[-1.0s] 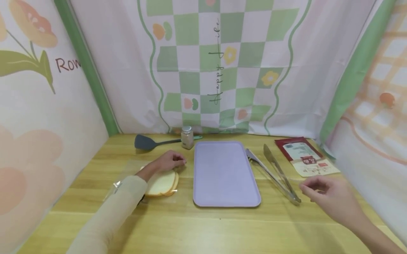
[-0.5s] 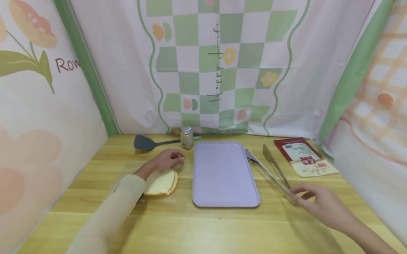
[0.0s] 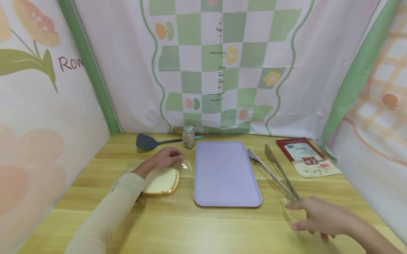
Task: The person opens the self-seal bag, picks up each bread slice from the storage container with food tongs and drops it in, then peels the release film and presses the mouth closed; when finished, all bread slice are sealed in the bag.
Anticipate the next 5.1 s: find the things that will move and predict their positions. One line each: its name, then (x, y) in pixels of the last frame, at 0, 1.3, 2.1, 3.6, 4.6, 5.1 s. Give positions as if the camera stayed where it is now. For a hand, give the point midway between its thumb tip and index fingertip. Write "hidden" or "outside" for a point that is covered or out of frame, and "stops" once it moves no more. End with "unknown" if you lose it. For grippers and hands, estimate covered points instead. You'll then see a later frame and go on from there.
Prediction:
clear self-seal bag with bread slices: (160, 181) (160, 181) (160, 181) (164, 182) (187, 178) (200, 168)
left hand: (191, 158) (185, 162) (187, 162) (182, 152) (180, 151) (180, 149)
right hand: (294, 212) (229, 194) (199, 198) (199, 185) (225, 171) (241, 158)

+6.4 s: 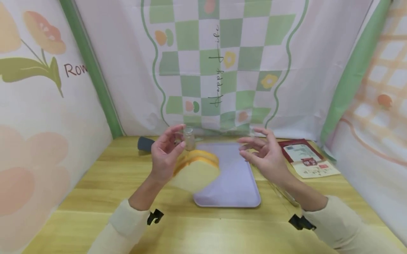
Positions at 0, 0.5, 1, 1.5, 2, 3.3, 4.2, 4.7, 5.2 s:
clear self-seal bag with bread slices: (198, 168) (208, 168) (219, 173) (225, 173) (228, 175) (230, 177) (226, 178) (223, 179) (222, 181)
left hand: (192, 137) (188, 136) (188, 133) (191, 142) (190, 146) (190, 149) (185, 149) stops
right hand: (254, 142) (258, 141) (267, 139) (272, 136) (276, 136) (282, 138) (281, 139) (278, 142) (276, 145)

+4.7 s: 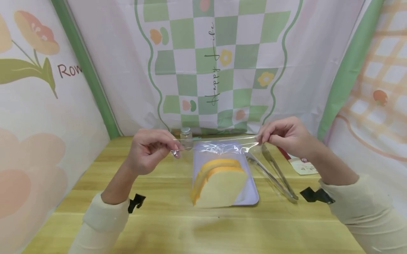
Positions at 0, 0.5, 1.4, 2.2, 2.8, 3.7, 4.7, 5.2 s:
clear self-seal bag with bread slices: (220, 178) (219, 180) (219, 172) (208, 169) (210, 178) (212, 177) (212, 179) (214, 183)
left hand: (181, 148) (180, 148) (185, 144) (201, 131) (209, 138) (212, 130) (199, 138) (192, 141)
right hand: (275, 140) (273, 143) (268, 139) (256, 128) (217, 137) (223, 138) (248, 143) (262, 142)

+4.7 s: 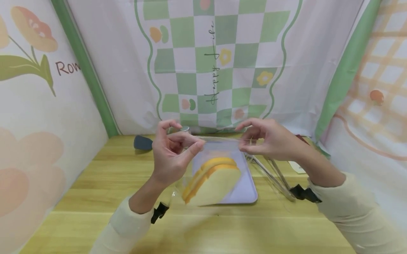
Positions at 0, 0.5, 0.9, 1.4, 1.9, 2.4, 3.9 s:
clear self-seal bag with bread slices: (212, 177) (215, 181) (217, 174) (211, 166) (190, 159) (179, 167) (168, 179)
left hand: (201, 136) (193, 139) (182, 140) (179, 141) (170, 139) (155, 146) (155, 153)
right hand: (248, 142) (262, 141) (273, 138) (252, 131) (229, 134) (213, 143) (199, 150)

